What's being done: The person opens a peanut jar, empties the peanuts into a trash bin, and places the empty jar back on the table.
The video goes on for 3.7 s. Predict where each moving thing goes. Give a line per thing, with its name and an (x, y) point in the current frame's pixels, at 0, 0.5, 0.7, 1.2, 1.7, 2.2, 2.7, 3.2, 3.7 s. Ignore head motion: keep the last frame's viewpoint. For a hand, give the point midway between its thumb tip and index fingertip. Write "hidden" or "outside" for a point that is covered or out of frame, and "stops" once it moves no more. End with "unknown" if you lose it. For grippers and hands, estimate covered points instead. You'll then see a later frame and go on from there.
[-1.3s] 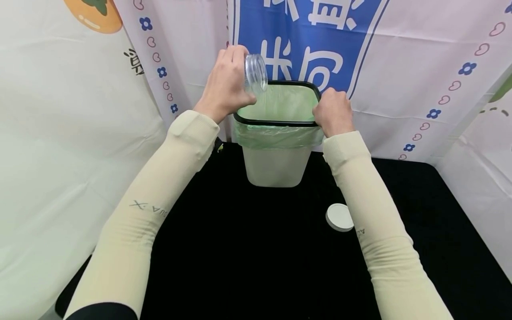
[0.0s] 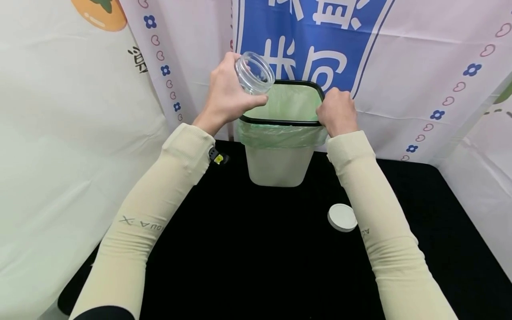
clear plastic jar: (252, 76) (249, 83) (248, 87) (250, 103) (254, 129) (257, 150) (264, 168) (269, 181) (270, 193)
left hand: (249, 80) (249, 87) (249, 92) (253, 108) (257, 130) (260, 153) (267, 170) (271, 183) (270, 193)
right hand: (319, 110) (319, 110) (318, 110) (320, 109) (322, 107) (322, 103) (327, 100) (325, 115) (317, 135)

